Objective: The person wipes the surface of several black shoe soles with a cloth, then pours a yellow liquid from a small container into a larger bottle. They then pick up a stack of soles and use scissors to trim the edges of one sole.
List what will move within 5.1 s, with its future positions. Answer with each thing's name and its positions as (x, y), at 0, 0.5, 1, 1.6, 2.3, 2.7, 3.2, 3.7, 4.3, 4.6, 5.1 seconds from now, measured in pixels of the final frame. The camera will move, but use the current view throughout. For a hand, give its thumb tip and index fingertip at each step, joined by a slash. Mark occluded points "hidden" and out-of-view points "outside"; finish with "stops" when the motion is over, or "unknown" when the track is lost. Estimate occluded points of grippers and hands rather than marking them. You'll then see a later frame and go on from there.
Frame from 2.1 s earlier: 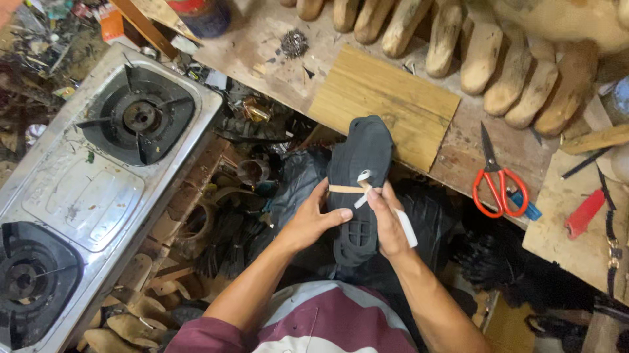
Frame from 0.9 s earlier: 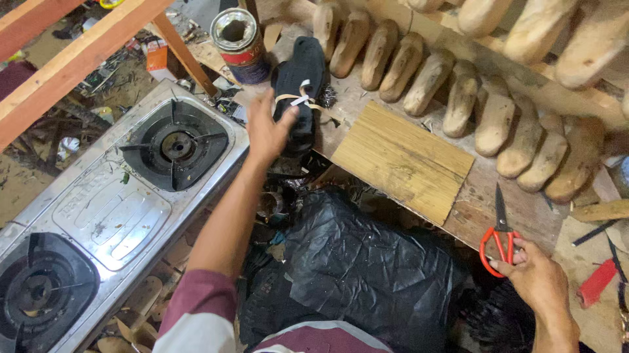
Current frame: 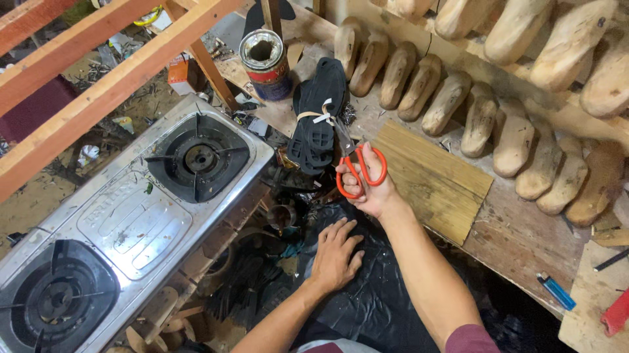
orange-handled scissors: (352, 157) (347, 148) (367, 178) (426, 288) (405, 274) (406, 280) (406, 290) (414, 305) (430, 335) (425, 339) (420, 339)
beige and white tie strap: (319, 116) (319, 116) (319, 116) (323, 114) (287, 261) hidden hidden hidden hidden hidden hidden
black shoe sole: hidden hidden hidden hidden hidden hidden hidden (364, 217) (370, 246) (360, 249) (356, 246)
left hand: (361, 255)/(361, 237) (362, 252)/(362, 237) (356, 242)/(356, 228) (300, 114)/(305, 105) (273, 275)/(278, 268) (170, 160)/(141, 141) (338, 150)/(326, 133) (363, 243)/(367, 222) (374, 261)/(373, 233) (372, 270)/(370, 245) (364, 271)/(362, 241)
right hand: (373, 143)/(342, 171) (366, 136)/(334, 162) (377, 188)/(353, 198) (421, 294)/(406, 290) (397, 281)/(393, 276) (397, 287)/(394, 281) (396, 296)/(395, 289) (400, 316)/(397, 307) (408, 350)/(422, 335) (397, 352)/(421, 330) outside/(418, 346)

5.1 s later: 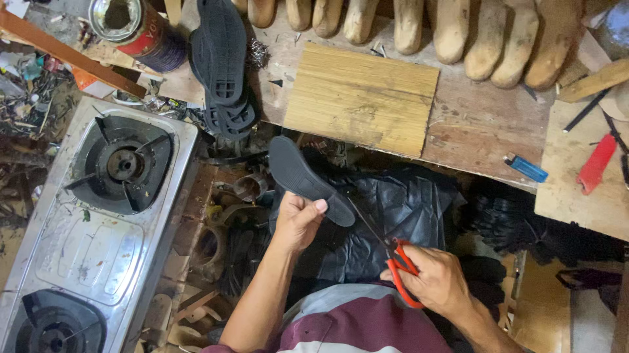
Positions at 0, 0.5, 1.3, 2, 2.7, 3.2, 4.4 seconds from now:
orange-handled scissors: (391, 251) (387, 243) (391, 232) (387, 236) (388, 225) (391, 212) (416, 195)
black shoe sole: (310, 182) (322, 187) (340, 193) (342, 202) (348, 201) (353, 192) (380, 217)
left hand: (323, 205)/(316, 175) (337, 216)/(334, 187) (329, 195)/(324, 171) (335, 208)/(336, 184) (337, 200)/(342, 177) (343, 189)/(347, 172) (371, 214)/(382, 187)
right hand: (383, 274)/(397, 255) (379, 267)/(393, 244) (378, 249)/(394, 229) (377, 258)/(392, 235) (377, 248)/(397, 229) (377, 239)/(399, 215) (401, 220)/(413, 212)

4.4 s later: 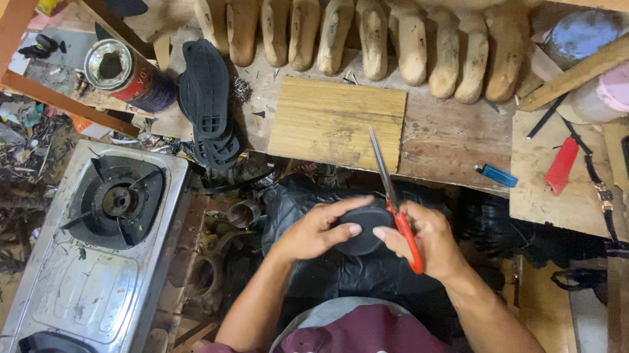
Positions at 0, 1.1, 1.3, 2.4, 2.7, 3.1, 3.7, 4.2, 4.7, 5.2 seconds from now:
orange-handled scissors: (393, 206) (385, 238) (383, 240) (386, 246) (385, 245) (379, 238) (382, 249) (380, 251) (374, 254) (372, 248)
black shoe sole: (362, 229) (305, 185) (298, 185) (301, 190) (306, 191) (332, 198) (323, 202) (329, 212) (328, 211) (339, 221)
left hand: (353, 228)/(361, 201) (306, 197)/(302, 176) (303, 199)/(298, 178) (307, 209)/(303, 186) (310, 210)/(309, 188) (324, 203)/(325, 180) (326, 208)/(321, 183) (331, 212)/(329, 190) (329, 210)/(328, 187) (339, 218)/(340, 197)
right hand: (382, 231)/(393, 222) (375, 268)/(390, 239) (372, 269)/(386, 239) (378, 271)/(394, 250) (378, 271)/(392, 249) (366, 254)/(380, 249) (376, 271)/(387, 254) (372, 274)/(384, 257) (366, 272)/(372, 265) (363, 259)/(373, 266)

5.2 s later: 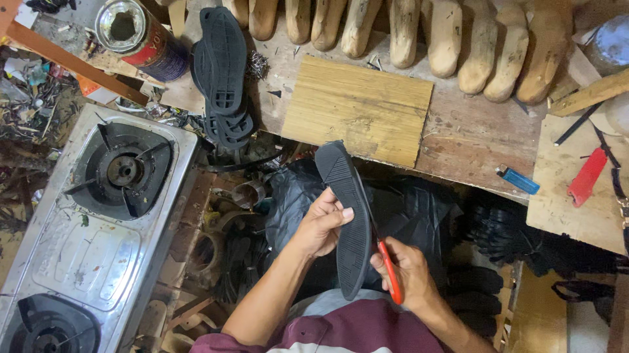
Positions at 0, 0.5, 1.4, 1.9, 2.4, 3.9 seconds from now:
orange-handled scissors: (380, 245) (390, 249) (393, 239) (403, 246) (405, 232) (390, 227)
black shoe sole: (351, 216) (347, 213) (349, 214) (342, 212) (333, 201) (325, 240)
left hand: (351, 213)/(354, 192) (330, 190)/(338, 170) (337, 209)/(346, 187) (331, 213)/(341, 190) (333, 217)/(323, 172) (315, 191)/(350, 209)
right hand: (370, 256)/(379, 263) (373, 265)/(381, 255) (374, 267)/(397, 236) (392, 280)/(415, 254) (393, 255)/(410, 242) (382, 256)/(406, 227)

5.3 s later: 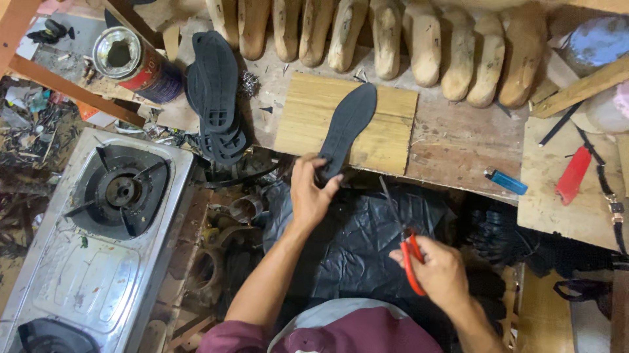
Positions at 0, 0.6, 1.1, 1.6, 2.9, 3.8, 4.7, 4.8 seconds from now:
orange-handled scissors: (406, 235) (388, 242) (381, 247) (386, 236) (386, 256) (391, 258) (388, 265) (385, 262)
black shoe sole: (346, 129) (357, 115) stops
black shoe sole: hidden hidden (212, 70) (329, 179) (313, 175) (312, 170) (317, 177) (323, 180)
left hand: (339, 178)/(322, 160) (343, 153)/(322, 136) (228, 102)/(213, 90) (325, 186)/(332, 168) (317, 200)/(314, 179) (321, 195)/(319, 177) (324, 200)/(322, 181) (329, 203)/(329, 184)
right hand: (399, 254)/(405, 247) (379, 259)/(387, 251) (373, 264)/(383, 256) (376, 254)/(381, 243) (379, 278)/(390, 266) (385, 280)/(392, 270) (384, 287)/(382, 269) (380, 283)/(380, 264)

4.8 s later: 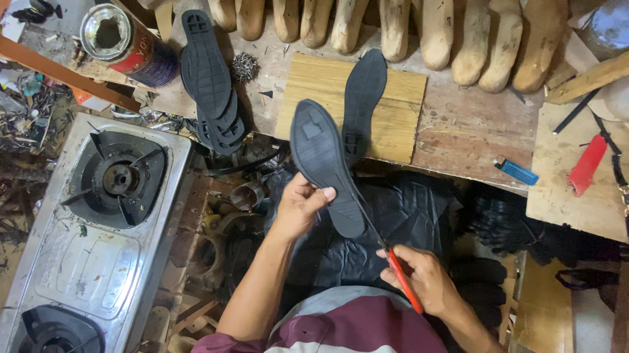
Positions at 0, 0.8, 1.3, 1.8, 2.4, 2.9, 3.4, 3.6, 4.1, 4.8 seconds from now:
orange-handled scissors: (388, 253) (388, 250) (396, 257) (388, 246) (380, 248) (389, 241) (390, 232) (391, 236) (384, 238) (383, 245)
black shoe sole: (325, 169) (328, 171) (314, 162) (341, 185) (341, 187) (353, 205) (356, 203) (352, 204) (351, 207) (340, 199)
left hand: (332, 193)/(332, 173) (329, 182)/(329, 161) (319, 175)/(318, 157) (342, 194)/(343, 174) (344, 196)/(343, 176) (353, 212)/(356, 192) (351, 207)/(355, 185) (347, 210)/(352, 187) (339, 205)/(341, 189) (326, 198)/(332, 185)
right hand: (382, 274)/(382, 255) (390, 265)/(379, 257) (397, 274)/(385, 263) (378, 256)/(387, 262) (383, 262)/(376, 261) (382, 249)/(383, 255) (379, 246)/(381, 241) (378, 251)/(380, 240) (368, 251)/(384, 238) (372, 257)/(384, 246)

